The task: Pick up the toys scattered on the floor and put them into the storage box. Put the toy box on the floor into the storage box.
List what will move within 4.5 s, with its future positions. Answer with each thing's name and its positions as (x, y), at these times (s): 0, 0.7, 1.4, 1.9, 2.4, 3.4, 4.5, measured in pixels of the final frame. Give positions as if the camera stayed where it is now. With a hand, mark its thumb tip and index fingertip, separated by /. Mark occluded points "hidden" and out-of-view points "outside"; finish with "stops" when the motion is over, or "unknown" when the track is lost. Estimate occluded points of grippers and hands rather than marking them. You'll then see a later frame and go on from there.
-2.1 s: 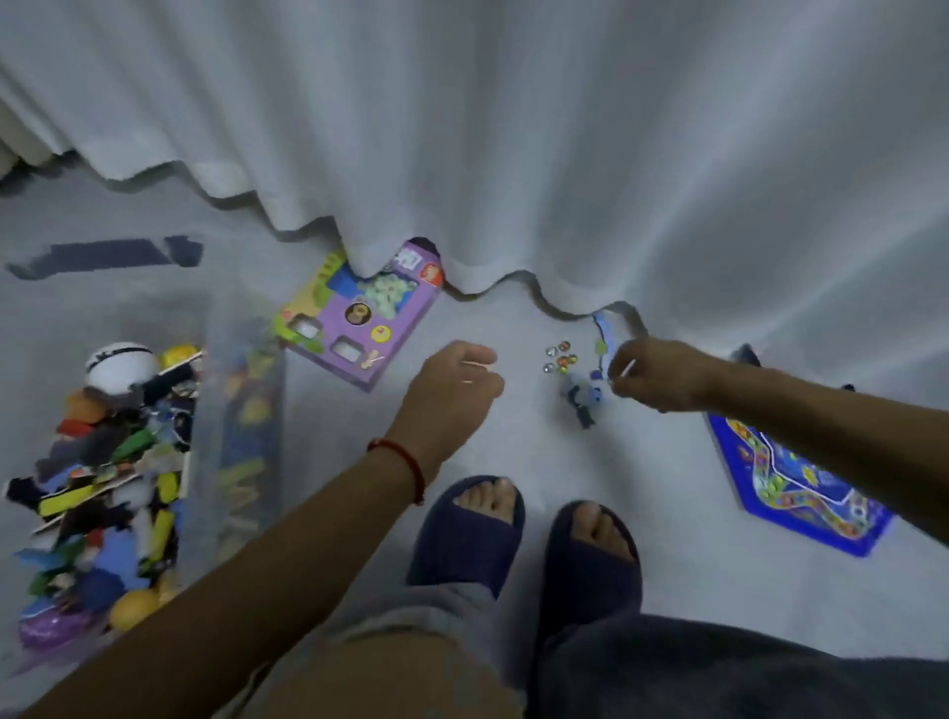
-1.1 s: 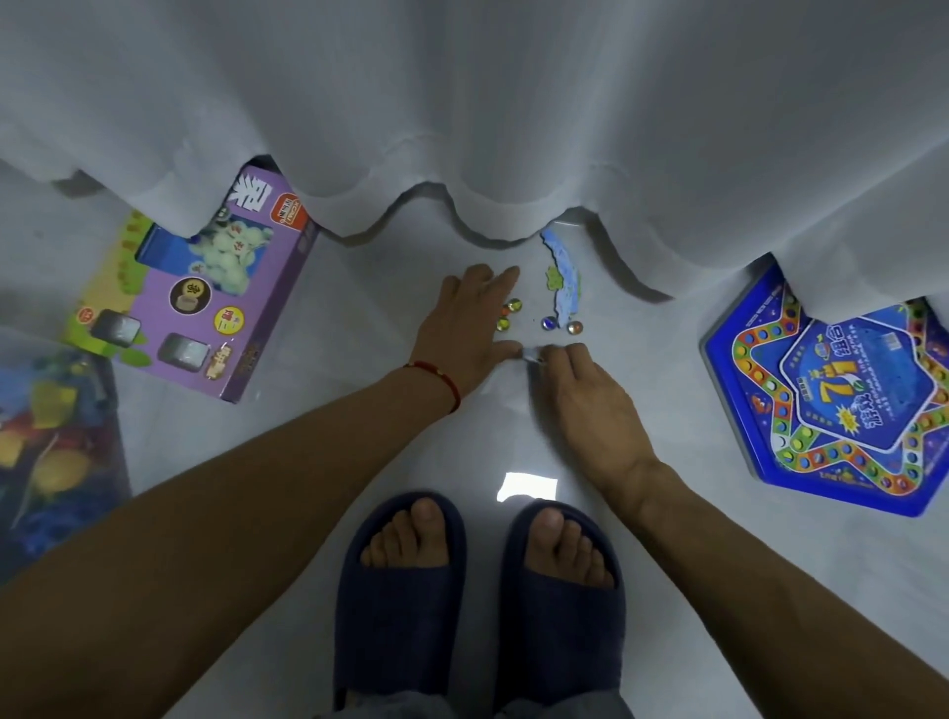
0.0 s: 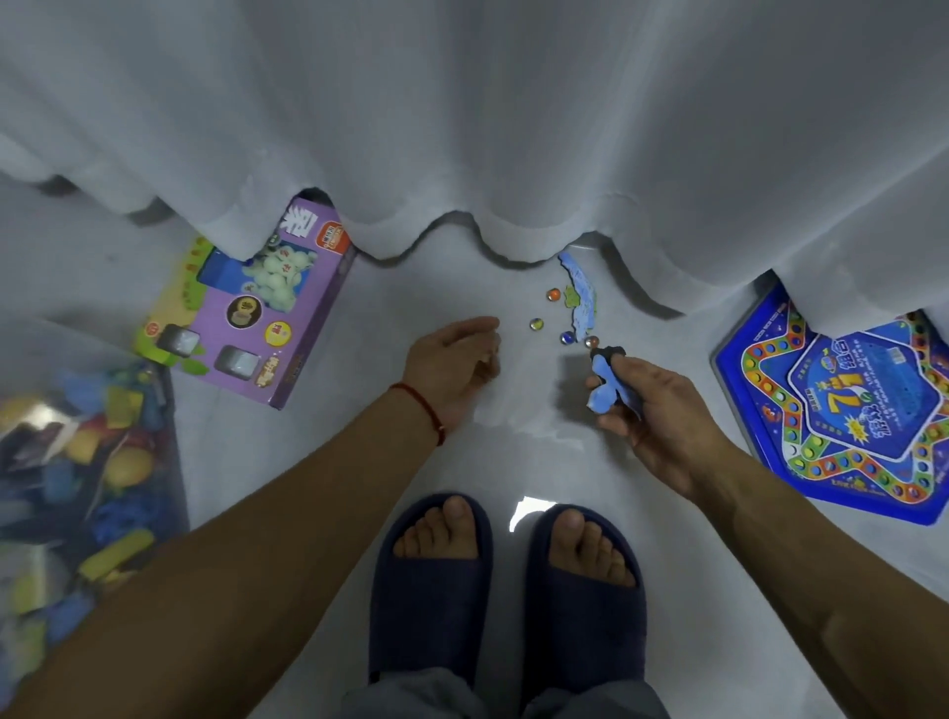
purple and green toy box: (248, 302) (248, 302) (248, 302) (248, 302) (248, 302) (248, 302) (276, 296)
long light blue puzzle piece: (580, 293) (580, 293) (580, 293) (575, 312) (571, 329) outside hidden
small green puzzle piece: (571, 297) (571, 297) (571, 297) hidden hidden outside hidden
handful of glass marbles: (301, 422) outside hidden hidden hidden hidden hidden
few colored glass marbles: (564, 329) (564, 329) (564, 329) hidden hidden outside hidden
left hand: (497, 342)/(498, 328) outside (518, 366)/(519, 336) (562, 306)/(570, 282) (534, 337)/(536, 338) outside (286, 386)/(245, 355)
right hand: (618, 360)/(595, 364) outside (597, 384)/(622, 342) (565, 325)/(580, 293) (584, 338)/(601, 335) outside (285, 407)/(266, 419)

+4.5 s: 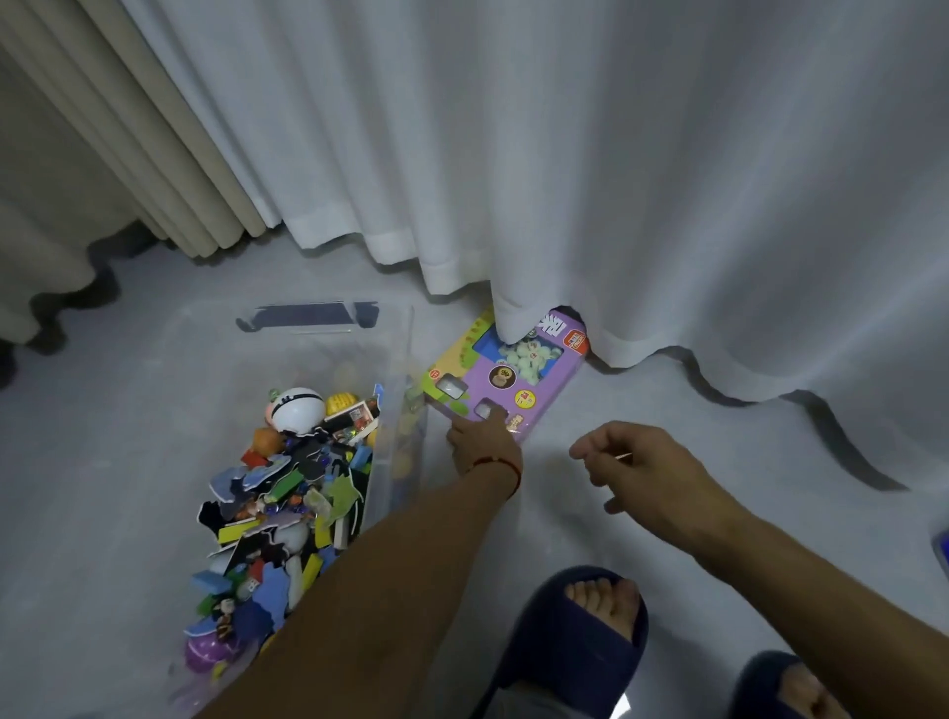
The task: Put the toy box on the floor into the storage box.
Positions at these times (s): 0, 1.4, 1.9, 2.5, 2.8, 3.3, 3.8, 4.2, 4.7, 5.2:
purple and green toy box: (507, 371) (250, 463) (286, 515) stops
blue hexagonal game board: (942, 549) (942, 549) (942, 549) (942, 549) (942, 549) (942, 549) (942, 549) (942, 549) (942, 549) (946, 578)
orange ball: hidden (722, 423) (722, 423) (722, 423) (674, 423) (563, 422) (371, 420) (177, 578) hidden hidden
white curtain: (578, 170) (578, 170) (578, 170) (578, 170) (735, 262) (754, 237) outside stops
left hand: (518, 440)/(491, 408) (102, 570)/(108, 530) (532, 486)/(559, 452) (624, 436)/(627, 409) (628, 342)/(650, 322) (508, 273)/(547, 210) (345, 296)/(369, 259) (374, 371)/(403, 355) (861, 551)/(876, 526) (865, 581)/(824, 531)
right hand: (592, 448)/(572, 453) (420, 471)/(406, 455) (637, 528)/(633, 509) (625, 473)/(619, 455) (709, 415)/(714, 411) (912, 433)/(918, 430) (359, 382)/(352, 403) (468, 441)/(467, 444) outside (930, 602)/(942, 577)

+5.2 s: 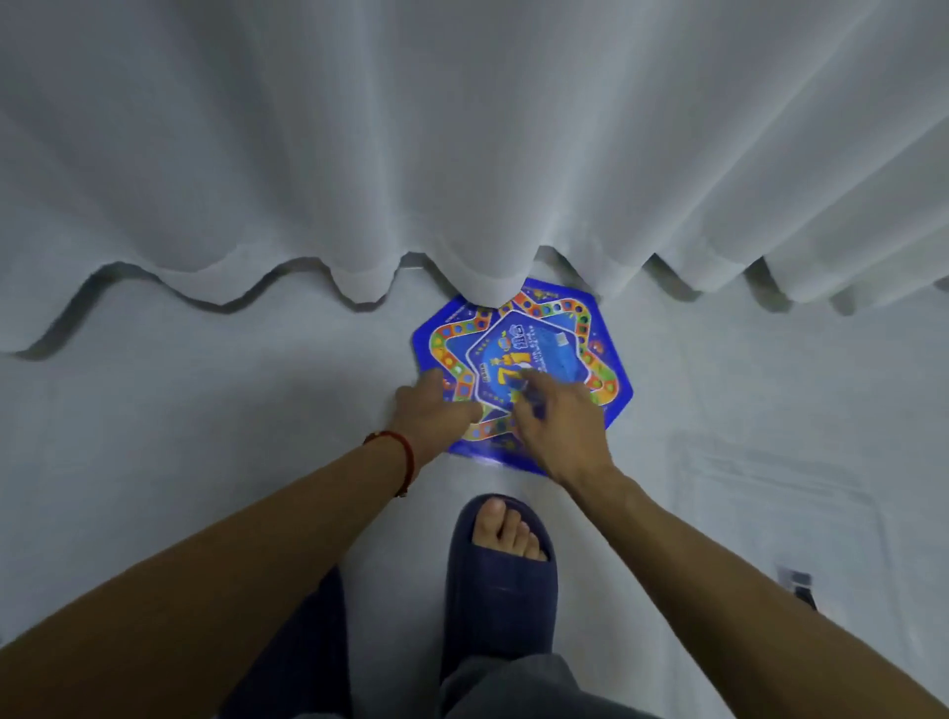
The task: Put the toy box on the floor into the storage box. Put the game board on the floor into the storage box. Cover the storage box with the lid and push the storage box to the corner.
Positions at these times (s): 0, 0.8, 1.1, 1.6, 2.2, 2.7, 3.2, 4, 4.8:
clear plastic storage box: outside outside outside outside outside (142, 474) stops
clear lid with black handle: (793, 578) (793, 578) (793, 578) (793, 578) (793, 578) (793, 578) (815, 671) (776, 523) outside
blue hexagonal game board: (519, 371) (243, 379) outside outside outside (63, 432) stops
left hand: (476, 406)/(448, 378) outside unknown
right hand: (518, 394)/(527, 366) (314, 465)/(331, 389) unknown

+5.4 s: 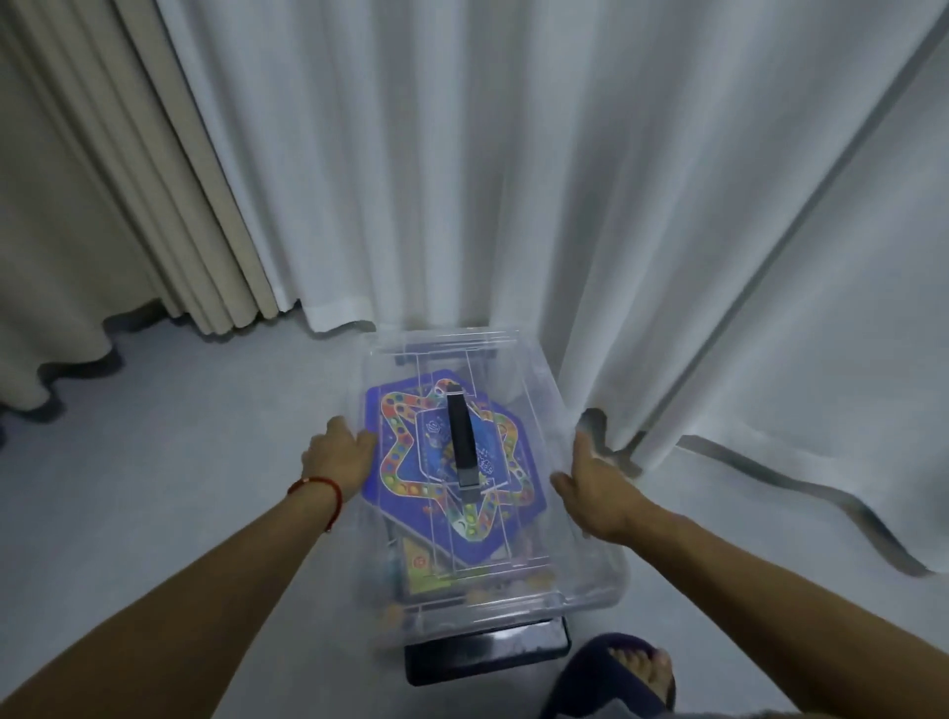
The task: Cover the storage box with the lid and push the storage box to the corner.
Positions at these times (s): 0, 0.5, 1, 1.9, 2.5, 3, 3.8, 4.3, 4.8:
clear plastic storage box: (467, 497) (493, 464) (510, 458) (545, 465) (541, 504) (521, 511) (277, 418) (161, 402) (233, 448)
clear lid with black handle: (472, 460) (510, 432) (548, 441) (568, 435) (571, 413) (564, 384) outside outside (168, 297)
left hand: (371, 428)/(348, 434) (437, 463)/(412, 477) (530, 465)/(522, 441) (437, 396)/(401, 415) (432, 392)/(404, 397) (414, 363)/(399, 380) outside outside (104, 261)/(103, 283)
right hand: (554, 473)/(574, 433) (630, 460)/(678, 447) (665, 474)/(687, 481) (699, 447)/(714, 441) (697, 437)/(703, 421) (709, 425)/(715, 400) (341, 16)/(382, 56) (187, 142)/(191, 176) (246, 303)/(270, 331)

